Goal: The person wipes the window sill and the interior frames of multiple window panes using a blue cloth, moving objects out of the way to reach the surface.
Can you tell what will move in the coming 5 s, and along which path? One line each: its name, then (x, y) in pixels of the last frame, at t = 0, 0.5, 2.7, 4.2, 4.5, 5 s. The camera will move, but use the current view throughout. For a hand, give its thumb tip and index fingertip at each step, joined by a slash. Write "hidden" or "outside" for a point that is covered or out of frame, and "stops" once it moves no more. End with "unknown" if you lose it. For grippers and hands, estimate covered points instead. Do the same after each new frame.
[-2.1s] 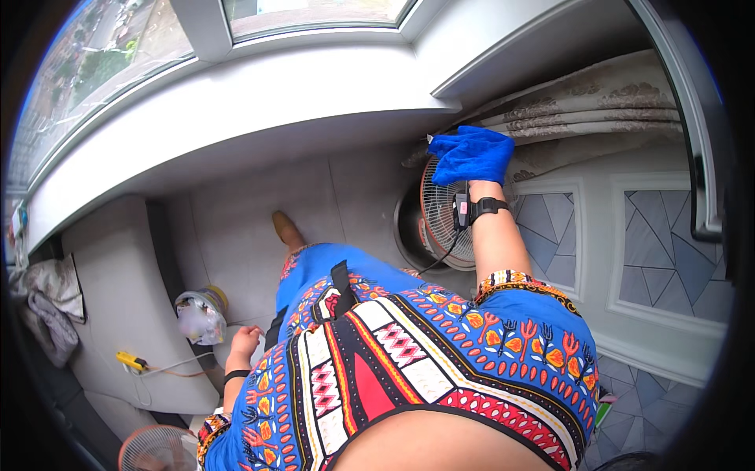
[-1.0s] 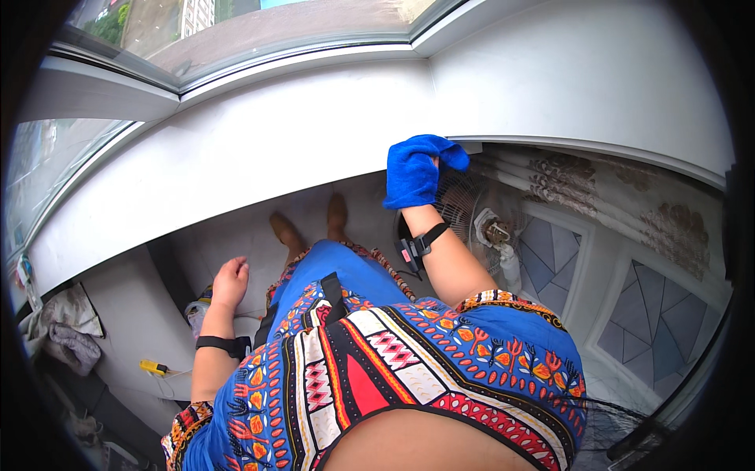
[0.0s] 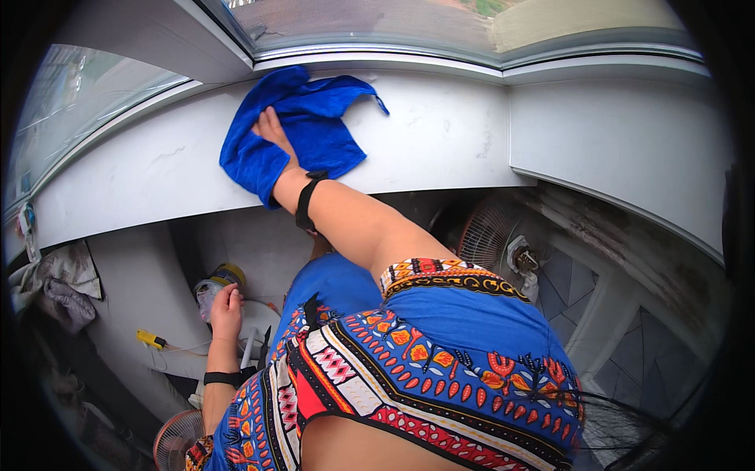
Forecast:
blue cloth: (297, 130) (267, 225) (331, 125) (130, 323) (111, 336) (110, 364)
left hand: (235, 291)/(237, 287) (215, 303)/(214, 296) (216, 237)/(175, 211) (196, 341)/(195, 324) (204, 322)/(213, 308) (92, 361)/(88, 339)
right hand: (240, 151)/(242, 124) (244, 245)/(228, 214) (322, 111)/(324, 102) (119, 325)/(121, 318) (111, 342)/(88, 330) (114, 374)/(98, 358)

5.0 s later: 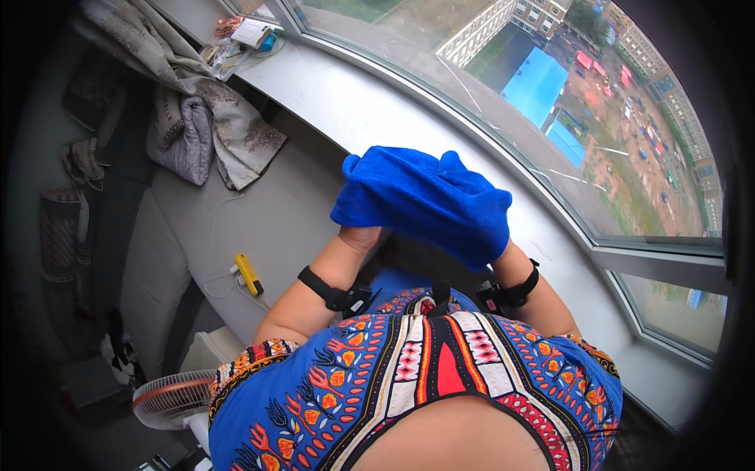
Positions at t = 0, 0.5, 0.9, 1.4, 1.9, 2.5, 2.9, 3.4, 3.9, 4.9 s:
blue cloth: (425, 200) (239, 67) (247, 65) (246, 56) stops
white cardboard box: (251, 33) (251, 33) (251, 33) (251, 33) (251, 33) (246, 30) (238, 30) (229, 31) (212, 36) (206, 37)
light blue spool: (268, 42) (268, 42) (268, 42) (268, 42) (268, 42) (259, 43) (251, 40) (241, 37) (226, 27) (218, 28)
coiled yellow-green cable: hidden (251, 51) (251, 51) (251, 51) (251, 51) (246, 54) (244, 49) (240, 46) (230, 43) (228, 36)
left hand: (365, 170)/(386, 159) (233, 59)/(247, 53) (250, 53)/(248, 60) (248, 43)/(241, 45) (246, 42)/(241, 42) (242, 43)/(239, 42) (242, 43)/(238, 41) (243, 46)/(238, 42) (244, 45)/(240, 44) (244, 45)/(244, 46)
right hand: (433, 210)/(428, 185) (331, 108)/(330, 105) (297, 75)/(297, 75) (252, 35)/(256, 35) (243, 28)/(251, 29) (235, 27)/(240, 30) (231, 23)/(236, 27) (225, 24)/(230, 27) (215, 30)/(224, 29) (221, 23)/(222, 24)

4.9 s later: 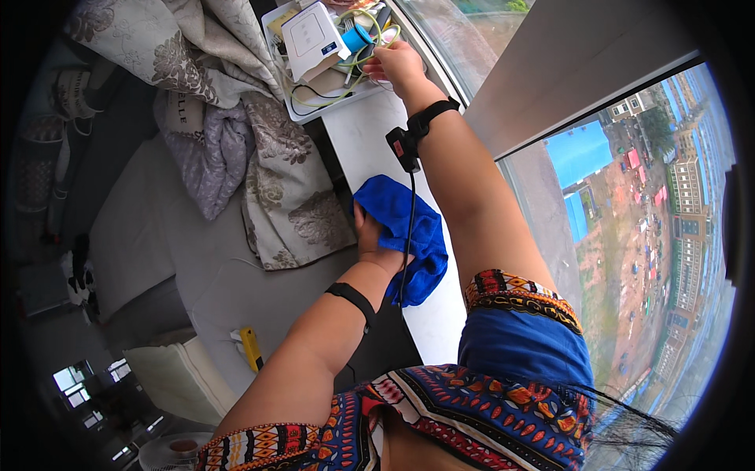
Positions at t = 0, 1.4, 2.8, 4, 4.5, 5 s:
blue cloth: (406, 230) (379, 157) (472, 246) (439, 164) (429, 138) (444, 138)
coiled yellow-green cable: (355, 55) (371, 58) stops
left hand: (415, 217)/(405, 194) (384, 126)/(361, 121) (496, 245)/(495, 211) (455, 143)/(450, 115) (435, 112)/(428, 101) (448, 107)/(439, 97)
right hand: (374, 49)/(374, 52) (453, 329)/(467, 307) (457, 343)/(469, 327) (471, 325)/(484, 307) (466, 318)/(481, 299) (486, 313)/(501, 292)

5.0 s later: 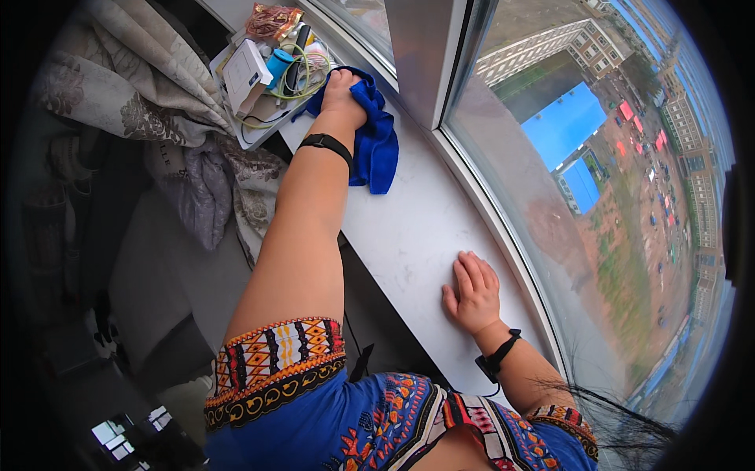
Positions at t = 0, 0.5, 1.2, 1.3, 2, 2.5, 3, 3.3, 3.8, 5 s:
blue cloth: (370, 127) (369, 108) (350, 153) (345, 152) (358, 141) (411, 159) (430, 285) (398, 231) (475, 253) (487, 273)
left hand: (364, 97)/(357, 91) (358, 82)/(355, 65) (352, 136)/(337, 112) (348, 136)/(332, 111) (360, 124)/(347, 101) (420, 150)/(412, 119) (442, 283)/(444, 263) (414, 210)/(405, 189) (492, 250)/(492, 224) (496, 279)/(503, 264)
right hand: (449, 288)/(458, 262) (444, 285)/(451, 257) (452, 293)/(460, 269) (452, 293)/(460, 269) (459, 286)/(468, 261) (462, 289)/(472, 266) (473, 313)/(476, 301) (495, 360)/(505, 338) (493, 359)/(504, 336) (485, 343)/(495, 323)

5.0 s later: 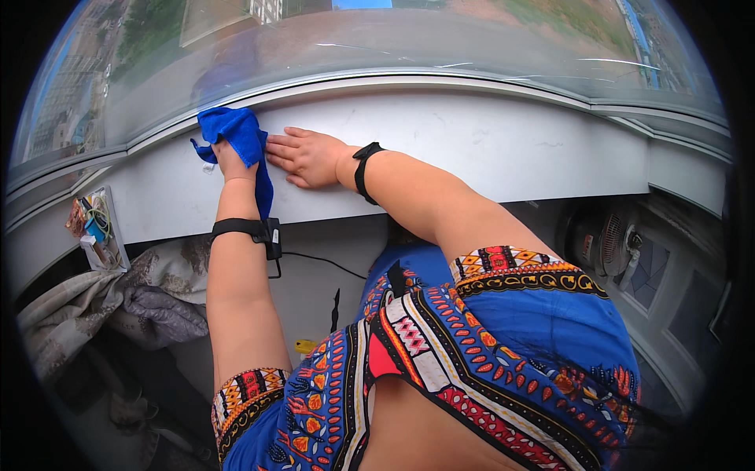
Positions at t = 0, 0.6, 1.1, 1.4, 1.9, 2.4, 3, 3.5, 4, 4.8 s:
blue cloth: (239, 138) (300, 161) (454, 317) (497, 296) (490, 302) (482, 312) (510, 281) (519, 277) (432, 346) (460, 352)
left hand: (253, 129)/(244, 116) (334, 140)/(316, 123) (491, 282)/(478, 281) (543, 267)/(533, 257) (479, 312)/(472, 307) (493, 303)/(483, 305) (556, 254)/(557, 242) (543, 271)/(534, 260) (443, 341)/(422, 337) (450, 365)/(445, 361)
right hand: (293, 175)/(275, 154) (510, 185)/(513, 169) (572, 236)/(577, 227) (568, 248)/(573, 241) (561, 258)/(568, 251) (559, 263)/(566, 256) (558, 268)/(564, 258) (585, 236)/(592, 228) (613, 220)/(619, 212) (640, 185)/(644, 177)

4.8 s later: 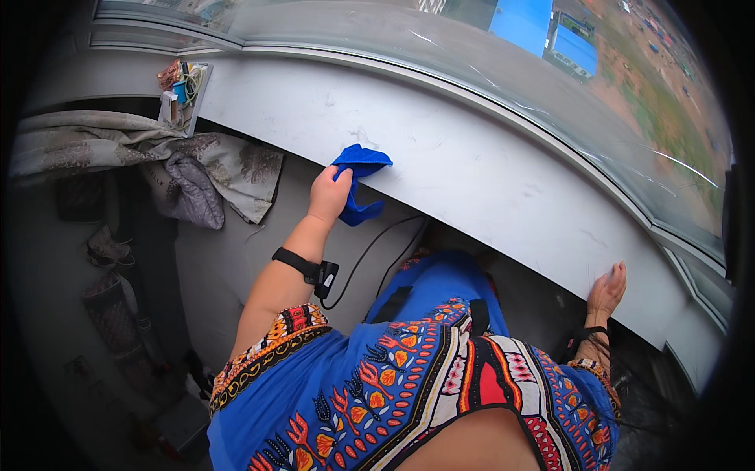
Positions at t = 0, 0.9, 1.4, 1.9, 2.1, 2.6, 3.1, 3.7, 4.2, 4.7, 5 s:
blue cloth: (359, 177) (265, 115) (389, 132) (458, 157) (501, 187) (350, 173) (401, 157) (452, 129) (567, 164) hidden hidden
left hand: (341, 167)/(339, 168) (274, 113)/(255, 102) (400, 137)/(385, 112) (458, 186)/(456, 157) (476, 215)/(493, 190) (352, 174)/(320, 161) (403, 152)/(371, 135) (455, 141)/(437, 113) (569, 134)/(571, 152) unknown
right hand: (606, 278)/(617, 265) (580, 263)/(600, 265) (539, 200)/(556, 198) (526, 270)/(524, 268) (552, 294)/(550, 295) (548, 309)/(545, 316) (550, 320)/(548, 329) (536, 283)/(530, 291) (566, 298)/(556, 308) (596, 315)/(589, 319) (633, 281)/(625, 285)

